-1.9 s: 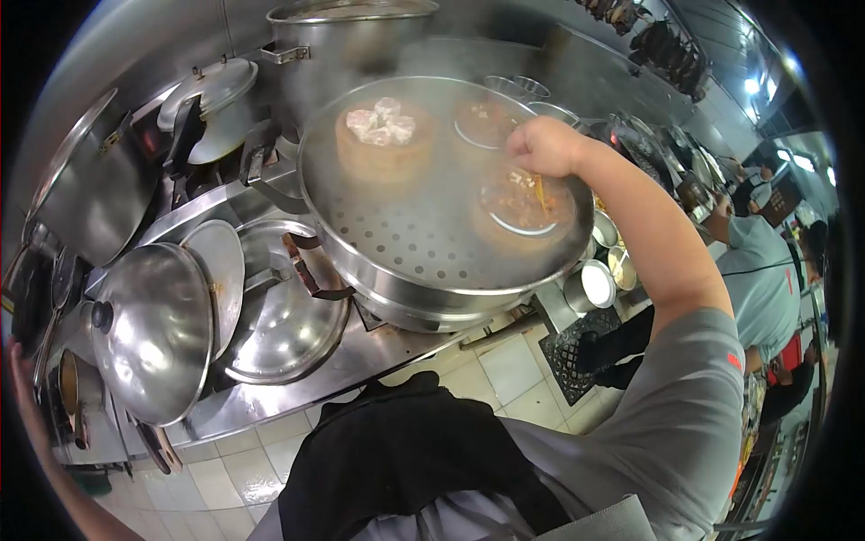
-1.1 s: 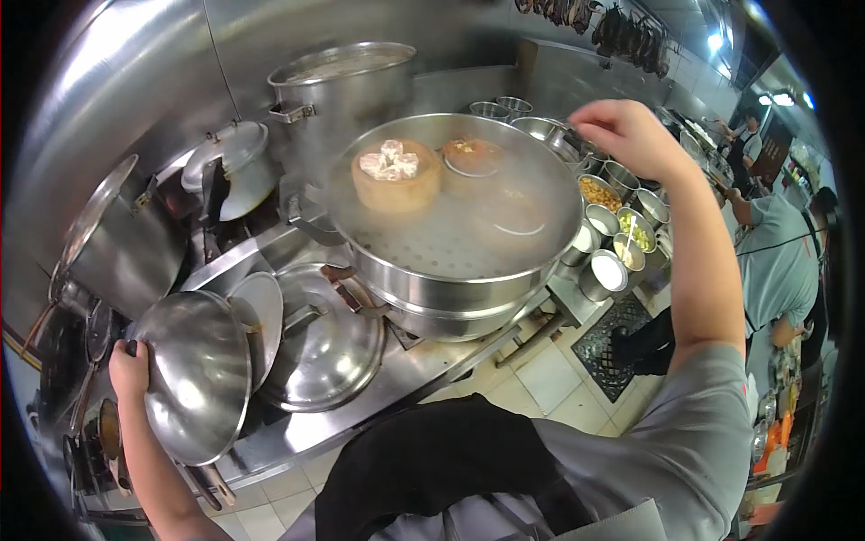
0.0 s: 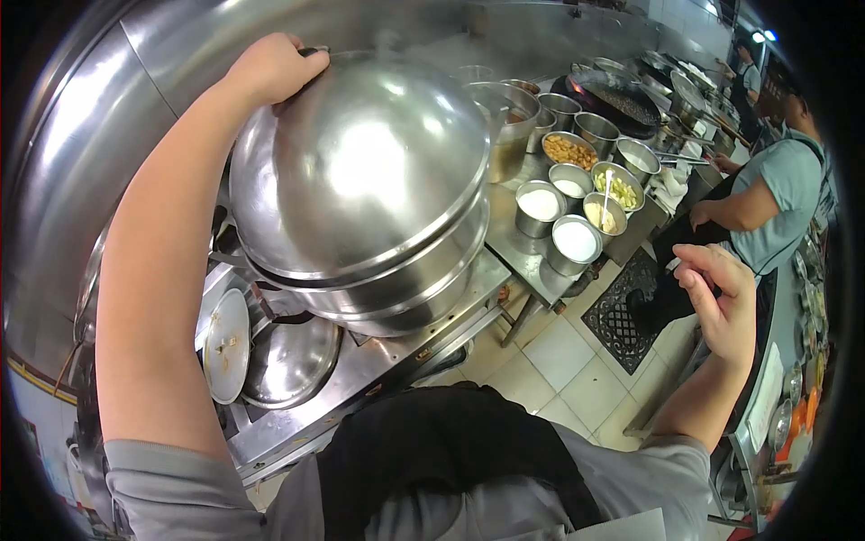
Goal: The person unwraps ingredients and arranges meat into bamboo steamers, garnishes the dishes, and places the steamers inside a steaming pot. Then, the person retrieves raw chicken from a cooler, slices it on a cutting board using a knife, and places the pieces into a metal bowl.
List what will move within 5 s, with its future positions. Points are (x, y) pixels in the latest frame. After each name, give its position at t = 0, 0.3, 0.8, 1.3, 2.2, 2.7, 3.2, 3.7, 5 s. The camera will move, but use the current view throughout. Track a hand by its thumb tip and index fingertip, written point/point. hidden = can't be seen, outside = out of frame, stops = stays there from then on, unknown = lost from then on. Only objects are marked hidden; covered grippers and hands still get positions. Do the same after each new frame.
left hand: (321, 56)/(293, 57) (322, 73)/(301, 67) (319, 76)/(303, 72) unknown
right hand: (682, 274)/(682, 252) (685, 279)/(683, 258) (602, 291)/(595, 273) unknown

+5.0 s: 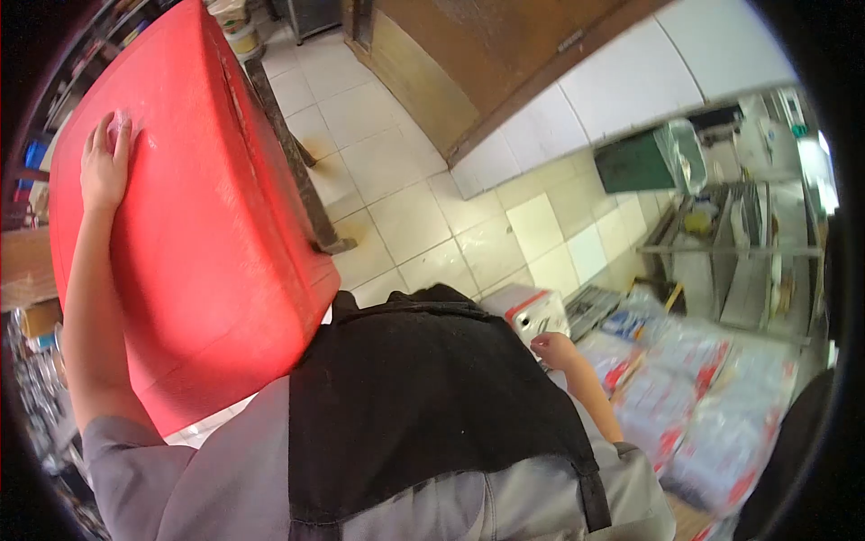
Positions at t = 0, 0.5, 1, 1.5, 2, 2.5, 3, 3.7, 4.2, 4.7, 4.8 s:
raw chicken piece: hidden hidden hidden (42, 206) (42, 206) (42, 206) (38, 214) (28, 223) stops
clear plastic wrapper: hidden hidden hidden (42, 205) (42, 205) (42, 205) (38, 213) (28, 223) stops
left hand: (128, 122)/(112, 110) (128, 130)/(106, 125) (92, 170)/(78, 183) (93, 247)/(90, 288) (68, 233)/(74, 251) (48, 171)/(37, 192) (37, 203)/(37, 216) (25, 218)/(25, 224) (22, 214)/(22, 217) (21, 212)/(21, 216) unknown
right hand: (529, 345)/(532, 345) (436, 80)/(433, 80) (414, 37)/(420, 40) outside (202, 5)/(205, 7) (128, 44)/(131, 45) (52, 119)/(54, 122) unknown

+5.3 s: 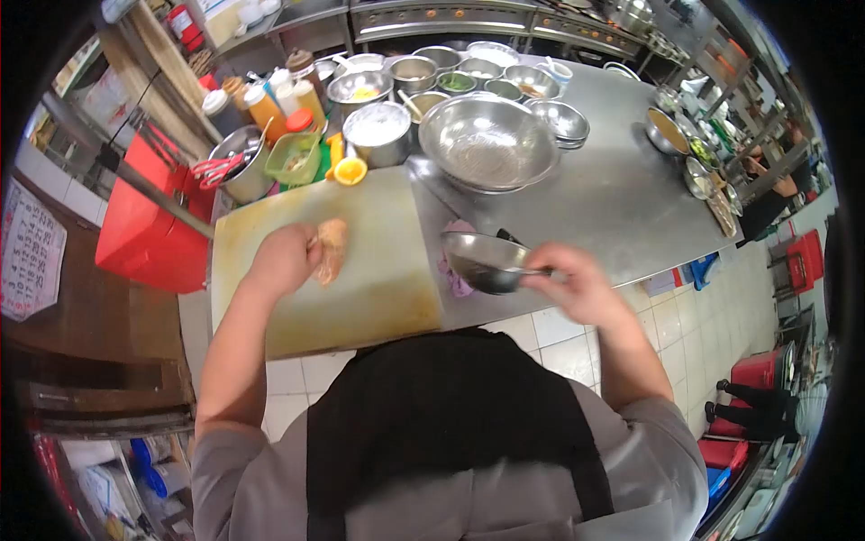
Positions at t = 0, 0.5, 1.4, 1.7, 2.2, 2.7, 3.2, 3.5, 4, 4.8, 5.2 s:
raw chicken piece: (330, 250) (341, 260) (345, 249) (347, 256) (345, 254) (341, 252) (337, 250) (339, 250) (370, 206) (409, 195) (409, 195)
clear plastic wrapper: (327, 249) (337, 261) (342, 249) (341, 254) (341, 253) (331, 250) (320, 247) (324, 251) (355, 204) (402, 154) (410, 123)
small steel bowl: (488, 261) (404, 188) stops
long black-handled knife: (466, 210) (471, 219) (457, 192) (388, 255) (375, 261) (378, 262) (401, 246) (367, 236) (388, 245) stops
large steel colander: (487, 141) (487, 141) (487, 141) (487, 141) (487, 141) (487, 141) (487, 141) (487, 141) (487, 141) (490, 134) (513, 89)
left hand: (317, 250)/(308, 248) (321, 258)/(317, 256) (323, 248)/(317, 249) (319, 246)/(311, 248) (326, 245)/(318, 246) (327, 238)/(320, 238) (270, 233)/(265, 239) (288, 259)/(288, 266) (328, 207)/(335, 211) (358, 121)/(362, 129) (399, 102)/(405, 113)
right hand: (528, 276)/(531, 267) (523, 267)/(520, 241) (496, 276)/(505, 245) (431, 317)/(433, 288) (405, 318)/(408, 298) (416, 311)/(417, 293) (450, 303)/(447, 278) (405, 274)/(410, 253) (376, 224)/(382, 203) (464, 179)/(474, 168) (500, 121)/(510, 124)

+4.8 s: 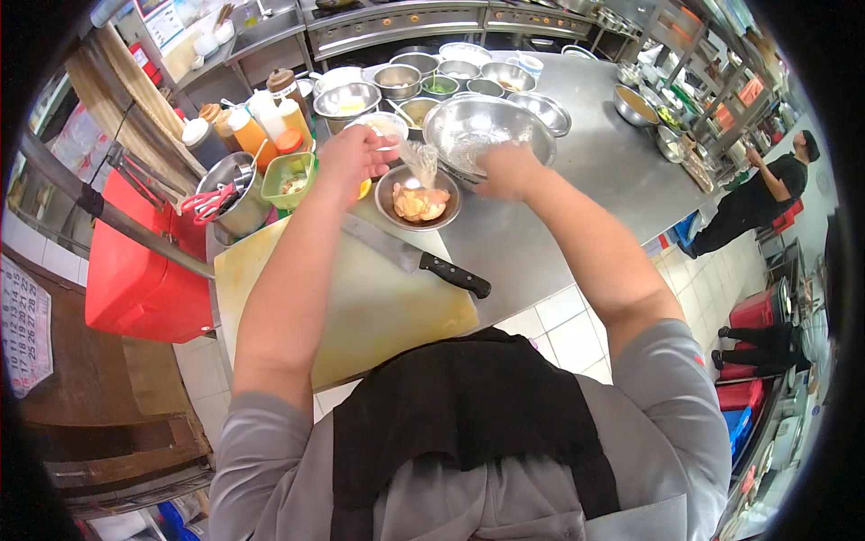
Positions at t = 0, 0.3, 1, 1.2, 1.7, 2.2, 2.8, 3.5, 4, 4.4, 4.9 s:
raw chicken piece: (420, 202) (420, 202) (420, 202) (420, 202) (420, 202) (420, 202) (420, 202) (420, 202) (420, 202) (382, 235) (388, 231)
clear plastic wrapper: (419, 161) (426, 128) hidden hidden hidden hidden hidden hidden hidden hidden hidden
small steel bowl: (418, 199) (418, 199) (418, 199) (418, 199) (418, 199) (418, 199) (418, 199) (418, 199) (421, 195) (389, 228) (378, 249)
long black-handled knife: (408, 254) (408, 254) (408, 254) (408, 254) (408, 254) (408, 254) (408, 254) (408, 254) (419, 260) (550, 290) (499, 269)
purple cloth: (529, 354) (529, 354) (529, 354) (529, 354) (529, 354) (527, 356) (568, 349) (609, 171) (603, 178) stops
large steel colander: (488, 133) (509, 87) (491, 141) stops
left hand: (371, 132)/(376, 139) (413, 108)/(420, 118) (568, 292)/(571, 265) (584, 282)/(591, 258) (570, 273)/(581, 248) (547, 272)/(545, 234) (573, 279)/(587, 254) (576, 278)/(578, 251) (393, 194)/(372, 181) (349, 226)/(332, 215) (391, 240)/(364, 231)
right hand: (479, 178)/(485, 166) (517, 119)/(522, 121) (667, 208)/(672, 195) (659, 267)/(658, 269) (544, 391)/(541, 394) (523, 372)/(521, 372) (573, 351)/(571, 354) (650, 211)/(648, 201) (463, 288)/(457, 265) (602, 313)/(594, 297) (569, 326)/(564, 306)

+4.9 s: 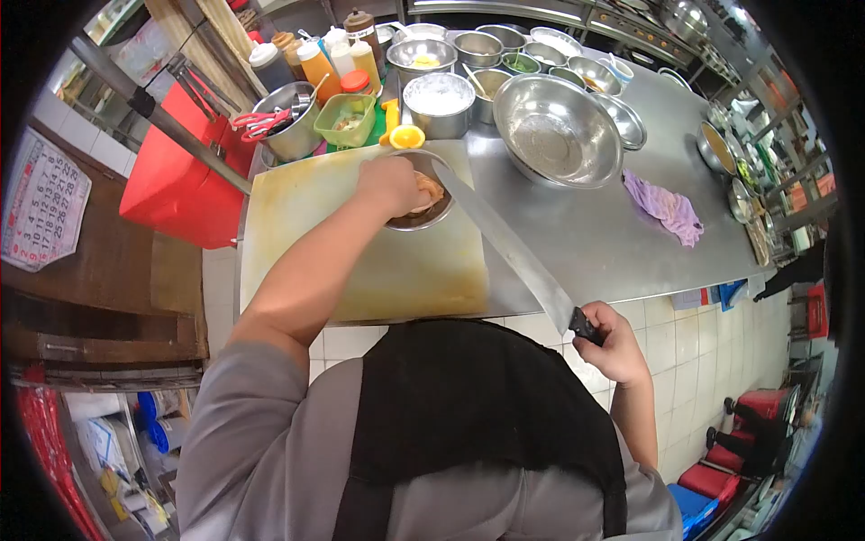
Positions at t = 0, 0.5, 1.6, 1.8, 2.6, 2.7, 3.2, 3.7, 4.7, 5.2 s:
raw chicken piece: (426, 191) (431, 192) (415, 203) (412, 208) (401, 210) (401, 206) (397, 189) (391, 192) (391, 196) (397, 189)
long black-handled knife: (524, 261) (516, 236) (512, 246) (513, 242) (507, 247) (506, 246) (471, 225) (445, 214) (432, 203) (445, 205)
left hand: (427, 200)/(403, 185) (425, 203)/(417, 185) (402, 212)/(408, 193) (408, 204)/(421, 186) (407, 181)/(400, 181) (402, 177)/(403, 176) (382, 158)/(397, 150) (382, 162)/(389, 151) (382, 175)/(393, 162) (383, 166)/(394, 156)
right hand: (576, 346)/(578, 324) (553, 338)/(556, 314) (552, 343)/(558, 321) (554, 343)/(558, 319) (547, 343)/(552, 320) (546, 343)/(551, 321) (510, 315)/(515, 292) (494, 294)/(496, 268) (484, 279)/(483, 250) (487, 287)/(485, 263)

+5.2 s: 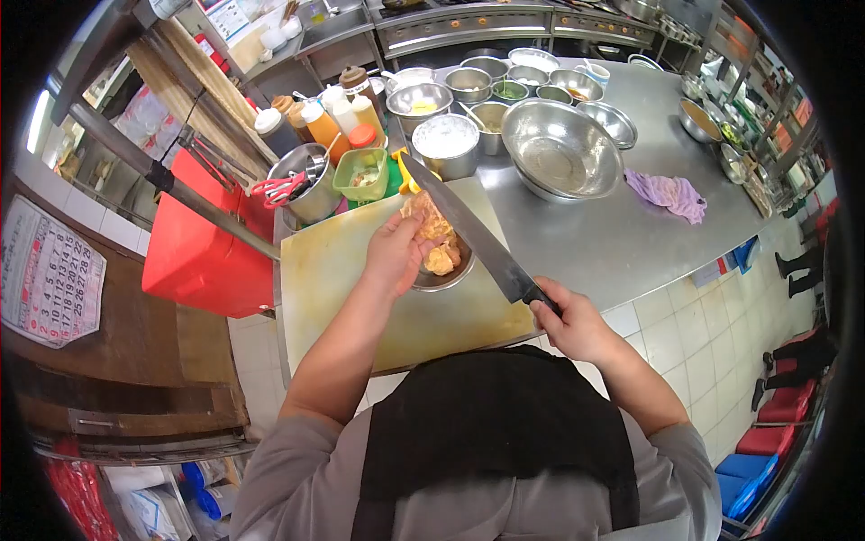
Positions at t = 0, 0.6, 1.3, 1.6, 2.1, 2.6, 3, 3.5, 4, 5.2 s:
long black-handled knife: (480, 241) (462, 226) (452, 250) (456, 250) (455, 237) (456, 241) (468, 221) (462, 247) (453, 247) (449, 249)
left hand: (417, 215)/(424, 204) (426, 219)/(439, 201) (402, 206)/(421, 202) (401, 201)/(424, 196) (406, 208)/(414, 202) (415, 214)/(420, 198) (418, 219)/(422, 210) (421, 216)/(433, 207) (407, 210)/(417, 199) (399, 215)/(412, 207)
right hand: (535, 307)/(528, 286) (514, 288)/(512, 262) (503, 314)/(497, 286) (503, 313)/(497, 286) (505, 312)/(501, 284) (505, 307)/(501, 282) (512, 297)/(510, 272) (512, 311)/(507, 284) stops

